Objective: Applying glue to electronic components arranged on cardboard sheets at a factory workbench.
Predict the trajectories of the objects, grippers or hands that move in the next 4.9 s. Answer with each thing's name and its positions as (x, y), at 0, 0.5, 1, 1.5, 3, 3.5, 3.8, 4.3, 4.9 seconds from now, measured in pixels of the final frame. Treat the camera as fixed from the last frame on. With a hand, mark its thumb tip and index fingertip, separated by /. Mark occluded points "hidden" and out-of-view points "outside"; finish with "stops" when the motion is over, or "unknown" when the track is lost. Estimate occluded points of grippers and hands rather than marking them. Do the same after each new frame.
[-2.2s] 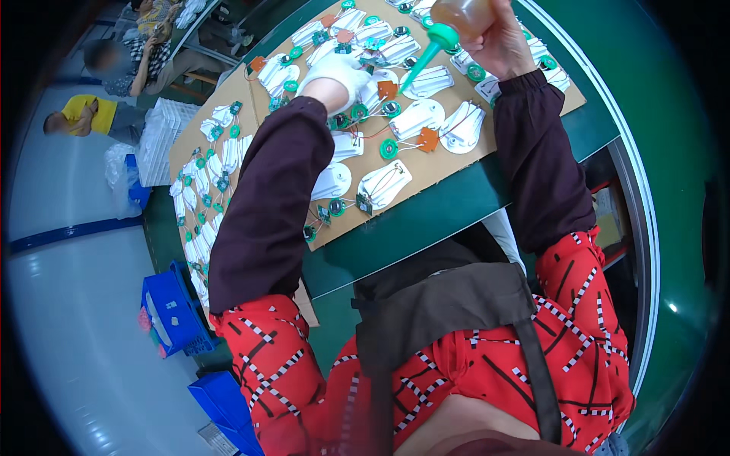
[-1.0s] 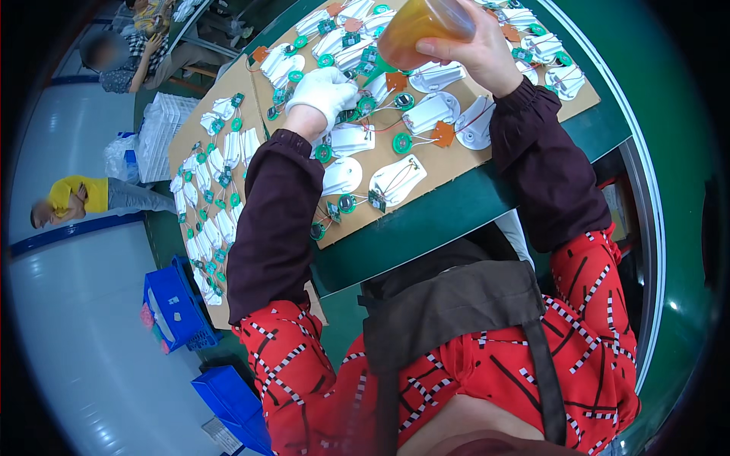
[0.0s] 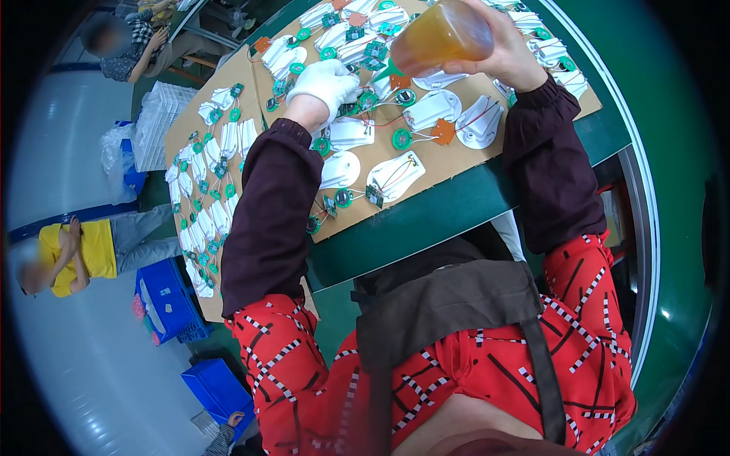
amber glue squeeze bottle with green nozzle: (438, 40) (439, 65) (450, 82) (439, 57) (547, 2) (577, 1) (578, 4) (579, 9) outside
left hand: (360, 79)/(352, 84) (359, 78)/(354, 82) (359, 76)/(356, 80) (362, 90)/(349, 83) (360, 88)/(346, 82) (345, 47)/(338, 33) (358, 44)/(352, 38) (348, 40)/(348, 32) (343, 50)/(340, 47)
right hand: (446, 70)/(437, 3) (450, 91)/(424, 38) (466, 117)/(434, 52) (449, 86)/(423, 25) (581, 30)/outside (608, 15)/outside (605, 12)/outside (602, 15)/outside outside

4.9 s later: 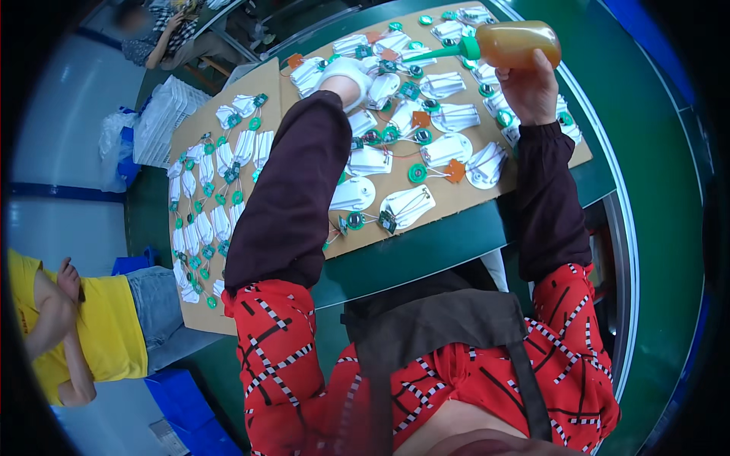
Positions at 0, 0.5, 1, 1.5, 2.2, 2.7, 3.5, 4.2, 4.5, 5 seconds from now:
amber glue squeeze bottle with green nozzle: (511, 44) (460, 35) (471, 32) (444, 42) (437, 54) (439, 62) (433, 57) (435, 67) (444, 58) (439, 56)
left hand: (369, 85)/(365, 81) (365, 68)/(359, 63) (369, 64)/(366, 64) (361, 85)/(356, 81) stops
right hand: (538, 52)/(520, 36) (478, 36)/(463, 24) (491, 35)/(475, 21) (446, 60)/(449, 23) (438, 75)/(448, 31) (442, 88)/(443, 33) (434, 82)/(438, 32) (441, 96)/(437, 39) (448, 88)/(447, 31) (441, 85)/(445, 29)

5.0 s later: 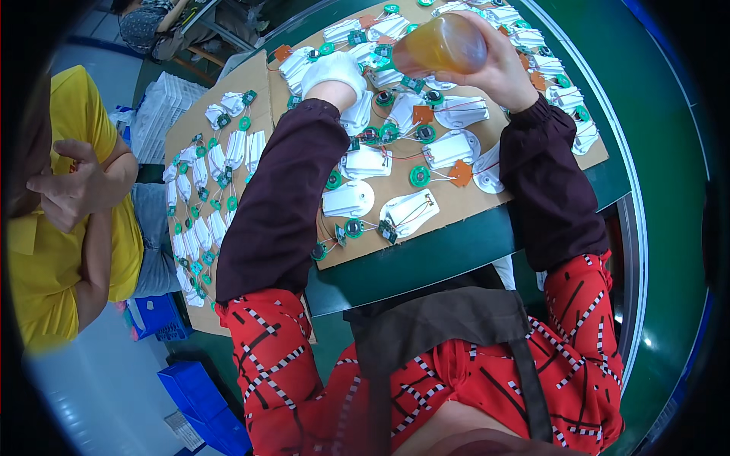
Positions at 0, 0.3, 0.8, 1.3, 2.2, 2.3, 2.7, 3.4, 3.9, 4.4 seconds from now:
amber glue squeeze bottle with green nozzle: (438, 48) (440, 50) (438, 53) (547, 17) (617, 40) (609, 34) (608, 35) (612, 47) (610, 36) (607, 33)
left hand: (355, 77)/(350, 72) (354, 76)/(350, 71) (355, 76)/(351, 73) (360, 74)/(352, 67) (264, 183)/(259, 175) (272, 185)/(269, 178) (278, 182)/(275, 173) stops
right hand: (441, 79)/(444, 19) (443, 79)/(444, 20) (444, 86)/(441, 24) (579, 25)/outside (643, 60)/(614, 21) (637, 51)/(602, 19) (632, 56)/(613, 35) (635, 53)/(605, 18) (637, 54)/(607, 19) (633, 59)/(599, 19)

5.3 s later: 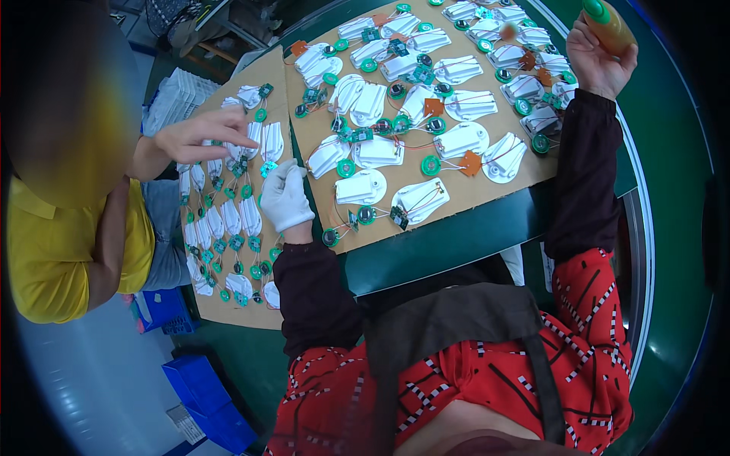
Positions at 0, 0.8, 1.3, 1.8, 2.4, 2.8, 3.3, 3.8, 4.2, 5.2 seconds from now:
amber glue squeeze bottle with green nozzle: (608, 26) (593, 17) (584, 12) (568, 7) (457, 46) (360, 92) (353, 112) (353, 139) (356, 157) (349, 180)
left hand: (295, 169)/(292, 163) (261, 177)/(266, 172) (258, 176)/(264, 172) (313, 151)/(302, 145) (304, 153)/(306, 156) (313, 146)/(314, 147) stops

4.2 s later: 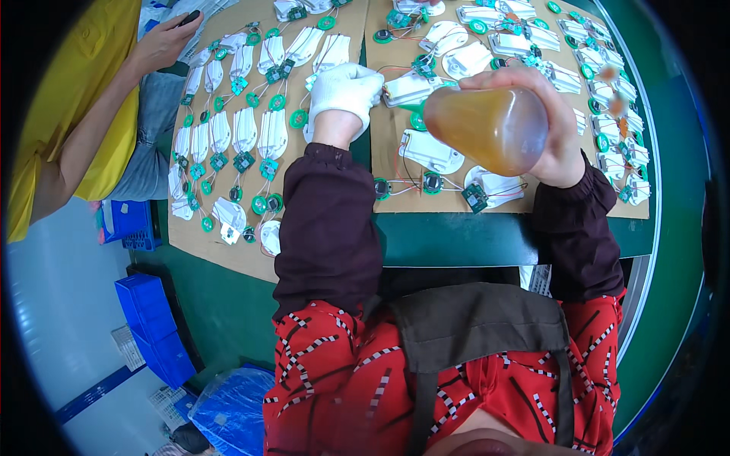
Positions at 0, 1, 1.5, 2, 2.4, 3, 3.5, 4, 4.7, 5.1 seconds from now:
amber glue squeeze bottle with green nozzle: (484, 128) (462, 147) (470, 147) (594, 67) (594, 50) (564, 2) outside outside outside outside
left hand: (378, 78)/(380, 80) (377, 80)/(375, 79) (379, 77)/(379, 78) (368, 71)/(361, 71) (369, 47)/(362, 45) (402, 9)/(406, 2) (403, 21)/(371, 21) (384, 19)/(374, 18) (378, 23)/(386, 16) (378, 27)/(387, 16)
right hand: (487, 153)/(489, 79) (471, 163)/(464, 124) (477, 168)/(471, 117) (626, 98)/(598, 49) (628, 80)/(607, 42) unknown

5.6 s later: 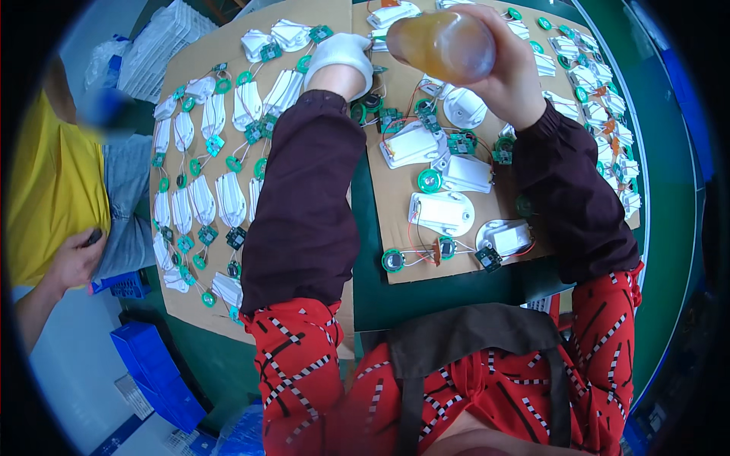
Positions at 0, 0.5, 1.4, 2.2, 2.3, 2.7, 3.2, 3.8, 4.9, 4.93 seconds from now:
amber glue squeeze bottle with green nozzle: (440, 46) (430, 93) (437, 69) (446, 103) (460, 115) hidden hidden outside (447, 47) (450, 47)
left hand: (358, 67)/(364, 50) (363, 59)/(364, 44) (364, 66)/(368, 48) (364, 67)/(367, 49) (363, 68)/(365, 52) (366, 61)/(368, 50) (332, 33)/(323, 38) (356, 27)/(356, 28) stops
right hand: (439, 66)/(446, 11) (437, 107)/(427, 58) (440, 87)/(432, 37) (457, 121)/(449, 73) (471, 135)/(465, 85) unknown

